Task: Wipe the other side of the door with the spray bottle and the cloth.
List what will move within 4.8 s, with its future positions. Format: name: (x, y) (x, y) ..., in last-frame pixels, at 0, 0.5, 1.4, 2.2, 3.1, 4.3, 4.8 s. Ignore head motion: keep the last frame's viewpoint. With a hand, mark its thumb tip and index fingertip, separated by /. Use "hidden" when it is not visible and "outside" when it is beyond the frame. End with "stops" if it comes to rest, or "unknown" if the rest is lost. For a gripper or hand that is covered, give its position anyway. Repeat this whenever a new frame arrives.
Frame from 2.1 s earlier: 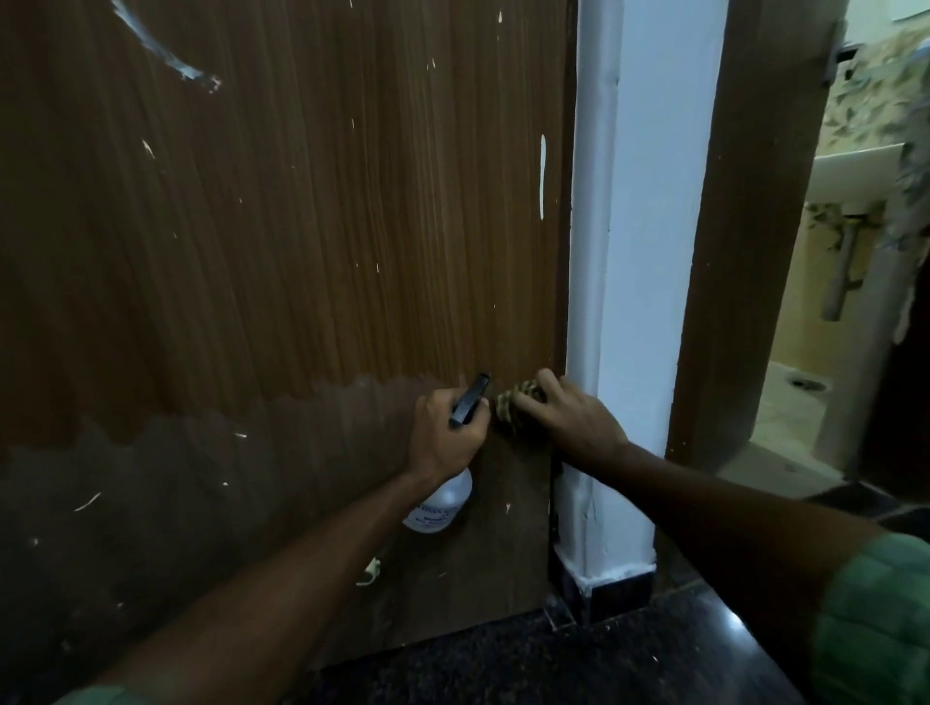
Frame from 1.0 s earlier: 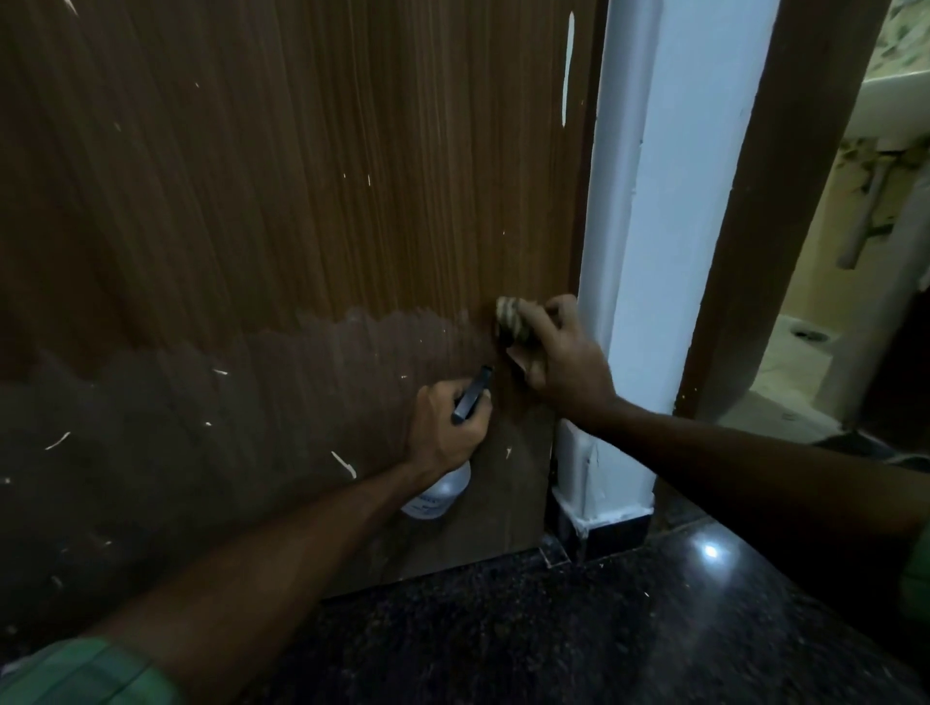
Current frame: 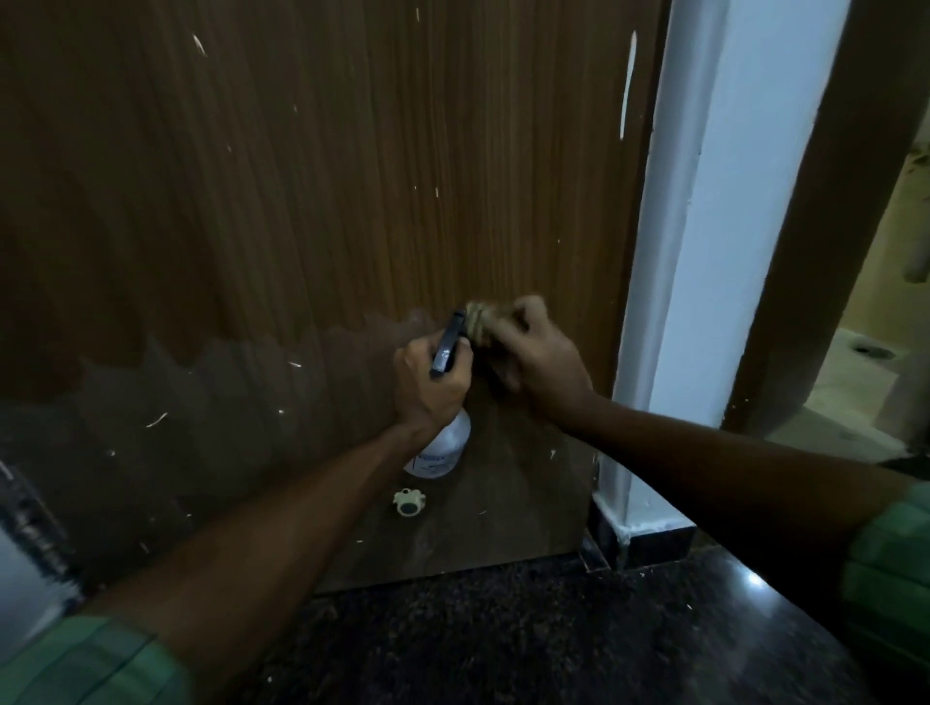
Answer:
white spray bottle with black trigger: (440, 416) (374, 439) (290, 457) (249, 482) (149, 510) (41, 541) outside
yellow checked cloth: (484, 326) (437, 383) (367, 403) (298, 301) (205, 301) (142, 423) (43, 380)
left hand: (459, 338)/(452, 369) (403, 356)/(392, 389) (325, 366)/(314, 400) (283, 394)/(269, 425) (194, 422)/(181, 452) (88, 440)/(79, 465) (40, 442)/(33, 470)
right hand: (491, 353)/(486, 311) (456, 401)/(432, 364) (395, 419)/(354, 385) (313, 332)/(311, 289) (234, 344)/(215, 288) (156, 445)/(116, 409) (78, 416)/(53, 370)

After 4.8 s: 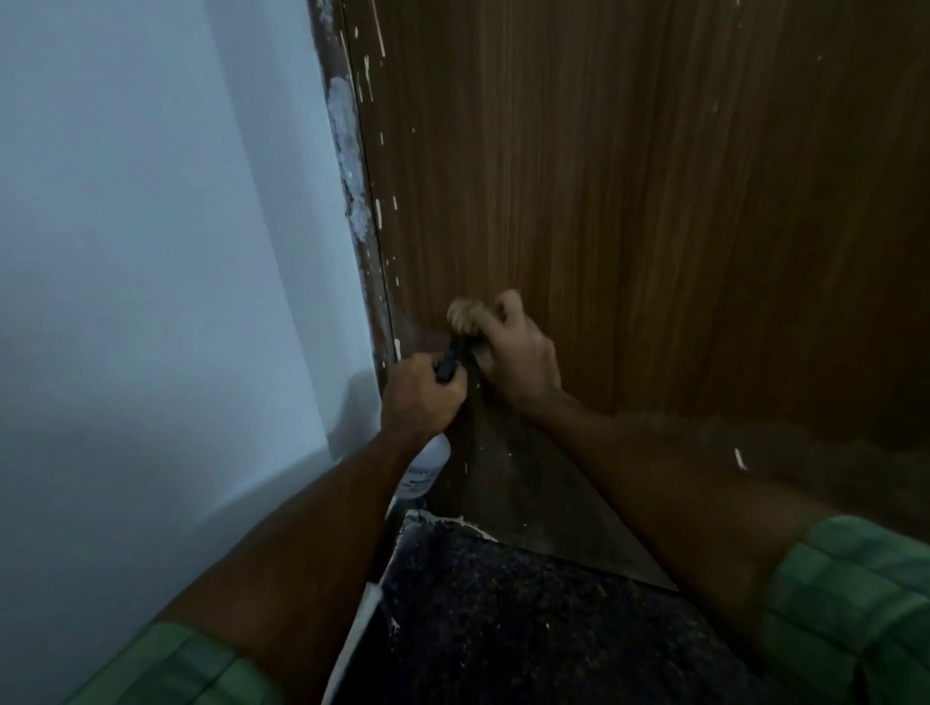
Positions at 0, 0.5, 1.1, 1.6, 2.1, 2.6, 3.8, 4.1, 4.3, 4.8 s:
white spray bottle with black trigger: (429, 442) (401, 457) (391, 449) (380, 452) (383, 457) (392, 506) (399, 512) (415, 510) (429, 511) (452, 520)
yellow checked cloth: (466, 318) (442, 279) (427, 389) (406, 377) (400, 371) (406, 395) (422, 380) (453, 448) (458, 397) (502, 466)
left hand: (458, 367)/(456, 389) (426, 381)/(424, 401) (412, 372)/(412, 398) (384, 374)/(391, 396) (389, 376)/(395, 399) (400, 423)/(406, 443) (411, 430)/(417, 451) (434, 427)/(437, 447) (460, 434)/(461, 449) (474, 438)/(475, 465)
right hand: (481, 352)/(475, 311) (453, 313)/(451, 268) (443, 414)/(414, 374) (410, 393)/(393, 366) (399, 386)/(388, 362) (418, 409)/(400, 385) (440, 412)/(430, 382) (464, 458)/(448, 431) (477, 434)/(463, 393) (527, 473)/(500, 447)

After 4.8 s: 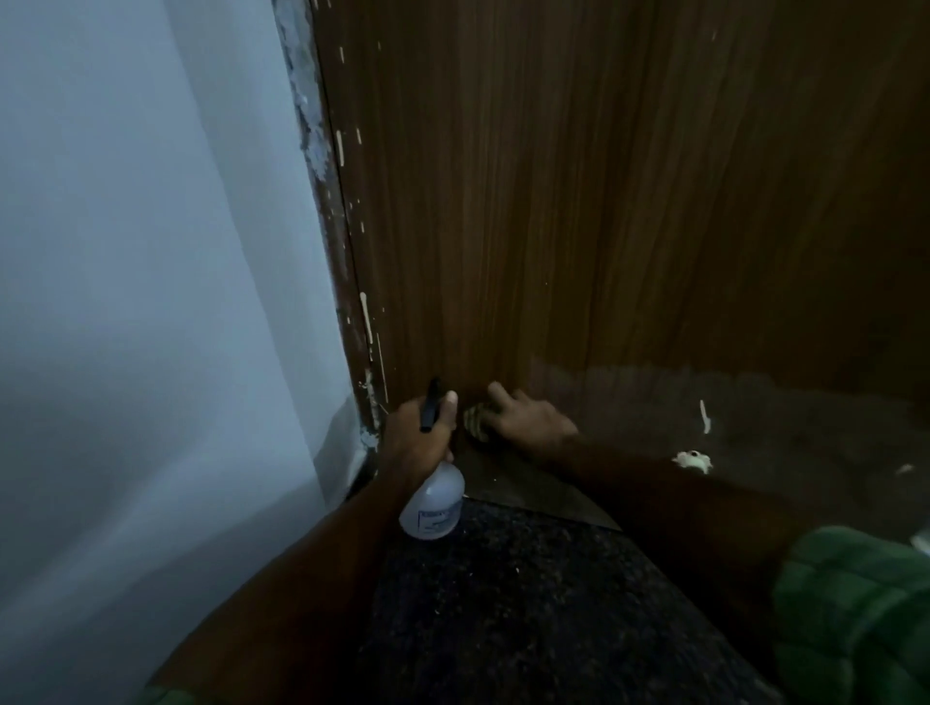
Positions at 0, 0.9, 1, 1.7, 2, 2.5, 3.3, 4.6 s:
white spray bottle with black trigger: (432, 477) (472, 492) (479, 495) (516, 449) (537, 442) (568, 453) (623, 471) (700, 472)
yellow checked cloth: (480, 422) (549, 362) (568, 342) (566, 416) (593, 370) (625, 404) (705, 416) (795, 426)
left hand: (452, 394)/(454, 421) (545, 449)/(527, 460) (547, 450)/(531, 461) (546, 383)/(544, 403) (571, 374)/(567, 396) (610, 392)/(605, 413) (676, 421)/(665, 436) (765, 420)/(738, 439)
right hand: (504, 428)/(478, 403) (566, 389)/(563, 345) (576, 375)/(581, 330) (598, 431)/(568, 407) (622, 406)/(605, 362) (653, 427)/(622, 390) (742, 435)/(707, 395) (839, 441)/(795, 413)

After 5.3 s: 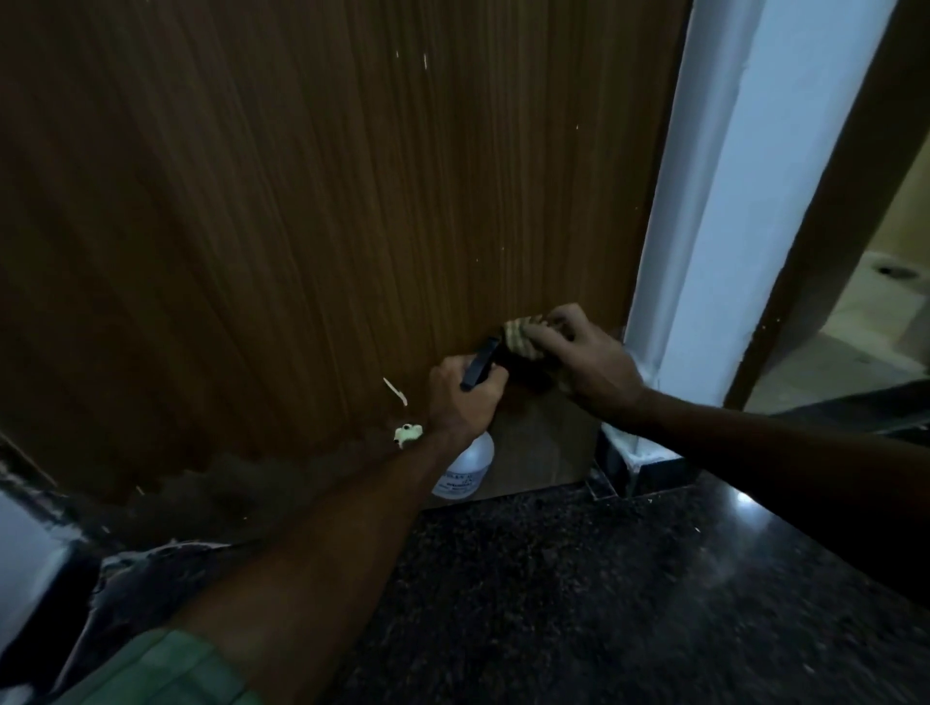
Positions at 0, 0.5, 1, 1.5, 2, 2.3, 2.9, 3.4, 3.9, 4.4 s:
white spray bottle with black trigger: (465, 439) (491, 437) (509, 465) (498, 507) (504, 490) (485, 494) (427, 521) (393, 540) (350, 554) (330, 554)
yellow checked cloth: (526, 337) (568, 380) (581, 405) (567, 375) (565, 421) (548, 460) (495, 422) (449, 441) (444, 430) (426, 453)
left hand: (496, 368)/(484, 394) (525, 372)/(512, 396) (561, 406)/(537, 428) (561, 466)/(535, 477) (546, 438)/(531, 452) (524, 443)/(510, 461) (466, 459)/(448, 484) (444, 475)/(422, 497) (412, 495)/(386, 516) (385, 490)/(361, 513)
right hand: (548, 366)/(529, 330) (595, 393)/(572, 374) (592, 404)/(572, 386) (595, 392)/(578, 363) (588, 442)/(574, 413) (563, 478)/(547, 445) (510, 441)/(489, 413) (476, 457)/(455, 435) (472, 462)/(452, 420) (448, 467)/(432, 434)

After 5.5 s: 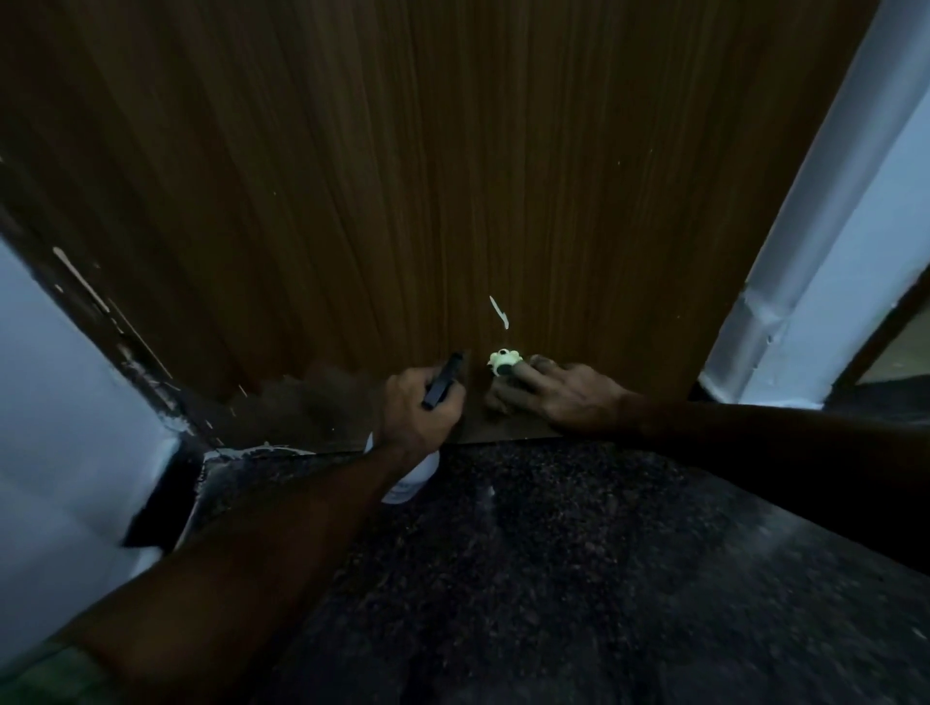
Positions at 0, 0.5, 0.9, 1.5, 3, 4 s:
white spray bottle with black trigger: (411, 449) (398, 463) (391, 469) (296, 541) (186, 535) (175, 551)
yellow checked cloth: hidden hidden hidden (365, 369) (278, 433) (178, 396)
left hand: (454, 382)/(436, 410) (440, 394)/(427, 416) (429, 407)/(414, 428) (352, 459)/(318, 482) (225, 447)/(202, 475) (178, 448)/(189, 470)

